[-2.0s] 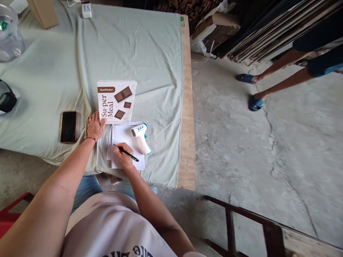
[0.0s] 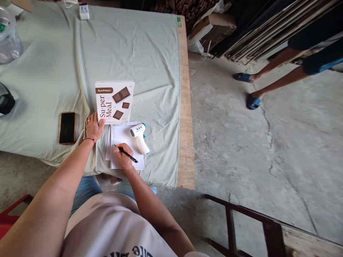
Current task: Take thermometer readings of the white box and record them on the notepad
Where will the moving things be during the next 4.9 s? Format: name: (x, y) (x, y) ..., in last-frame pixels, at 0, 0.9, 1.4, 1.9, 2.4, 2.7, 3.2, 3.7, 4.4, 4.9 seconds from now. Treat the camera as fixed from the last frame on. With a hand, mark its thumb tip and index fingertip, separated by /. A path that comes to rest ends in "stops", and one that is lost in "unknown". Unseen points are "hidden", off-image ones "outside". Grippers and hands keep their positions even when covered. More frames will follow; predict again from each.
white and blue infrared thermometer: (140, 137) (140, 137) (140, 137) (140, 137) (140, 137) (139, 134) (131, 115) (125, 103) (124, 104) (132, 127)
black pen: (126, 153) (126, 154) (126, 154) (127, 154) (135, 158) (140, 151) (145, 135) (138, 124) (142, 125) (144, 149)
right hand: (118, 149)/(116, 149) (118, 149)/(116, 149) (118, 149)/(116, 150) (119, 149)/(117, 149) (126, 146)/(124, 145) (135, 143)/(140, 140) (129, 122)/(133, 121) (121, 111)/(127, 113) (123, 113)/(127, 114) (129, 137)/(136, 134)

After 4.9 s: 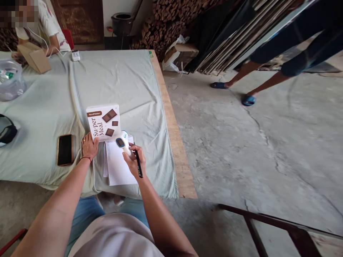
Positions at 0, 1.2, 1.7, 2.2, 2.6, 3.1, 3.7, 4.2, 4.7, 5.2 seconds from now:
white and blue infrared thermometer: (124, 143) (132, 154) (132, 154) (132, 154) (132, 154) (132, 154) (132, 154) (132, 154) (130, 149) (119, 133)
black pen: (138, 163) (125, 172) (124, 172) (123, 172) (125, 172) (124, 172) (126, 173) (126, 172) (137, 162) (136, 146)
right hand: (124, 153)/(129, 150) (116, 166)/(114, 167) (115, 167)/(113, 167) (115, 167)/(113, 168) (116, 167)/(114, 168) (116, 166)/(114, 167) (117, 166)/(115, 167) (118, 166)/(116, 166) (128, 157)/(133, 155) (117, 139)/(126, 138)

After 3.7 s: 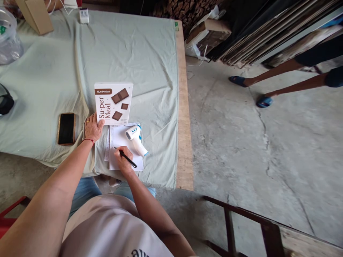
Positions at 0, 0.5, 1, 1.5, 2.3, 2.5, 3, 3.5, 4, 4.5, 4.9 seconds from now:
white and blue infrared thermometer: (136, 140) (136, 140) (134, 135) (127, 116) (122, 107) (122, 106) (125, 109) (138, 136) (140, 141) stops
black pen: (126, 158) (127, 158) (139, 148) (144, 132) (137, 122) (139, 122) (143, 128) (144, 150) (131, 160) (126, 158) (125, 158)
right hand: (118, 151)/(116, 151) (120, 151)/(117, 151) (131, 142)/(136, 141) (125, 122)/(133, 122) (121, 110)/(127, 114) (122, 110)/(128, 113) (124, 114)/(129, 117) (135, 143)/(141, 143) (120, 152)/(119, 150) (115, 152)/(114, 153) (115, 152)/(113, 153)

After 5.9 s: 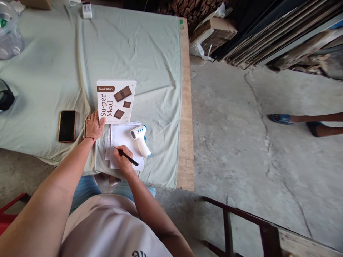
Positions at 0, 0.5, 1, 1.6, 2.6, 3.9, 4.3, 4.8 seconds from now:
white and blue infrared thermometer: (141, 139) (141, 139) (141, 139) (141, 139) (138, 119) (124, 105) (127, 108) (136, 134)
black pen: (127, 156) (126, 157) (126, 157) (127, 157) (152, 138) (139, 125) (141, 130) (141, 151)
right hand: (117, 150)/(115, 151) (118, 150)/(116, 151) (118, 150)/(116, 152) (118, 151)/(117, 152) (138, 126)/(142, 127) (127, 110)/(129, 115) (128, 116)/(132, 119) (135, 142)/(138, 139)

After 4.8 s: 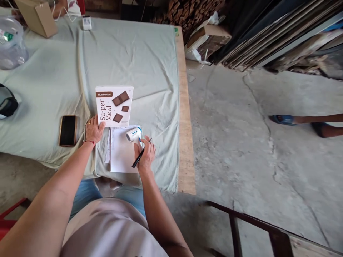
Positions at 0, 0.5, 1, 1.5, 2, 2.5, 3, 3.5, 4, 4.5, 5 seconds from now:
white and blue infrared thermometer: (136, 138) (137, 142) (137, 142) (137, 142) (137, 142) (137, 142) (137, 142) (137, 142) (137, 142) (136, 140) (123, 109)
black pen: (141, 154) (132, 159) (127, 159) (128, 160) (127, 160) (129, 160) (129, 160) (129, 160) (136, 170) (139, 156) (135, 131)
right hand: (135, 145)/(138, 142) (117, 155)/(116, 154) (116, 153)/(114, 154) (116, 154)/(114, 154) (116, 154)/(114, 154) (118, 154)/(116, 154) (118, 154)/(116, 154) (119, 154)/(117, 154) (126, 154)/(124, 153) (133, 147)/(139, 146) (125, 115)/(129, 119)

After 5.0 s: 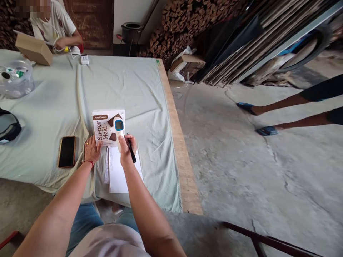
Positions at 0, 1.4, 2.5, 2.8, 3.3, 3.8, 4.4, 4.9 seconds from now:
white and blue infrared thermometer: (119, 131) (135, 154) (137, 159) stops
black pen: (131, 150) (139, 173) (127, 181) stops
right hand: (121, 136)/(125, 139) (133, 162)/(140, 163) (117, 176)/(115, 176) (117, 176)/(115, 176) stops

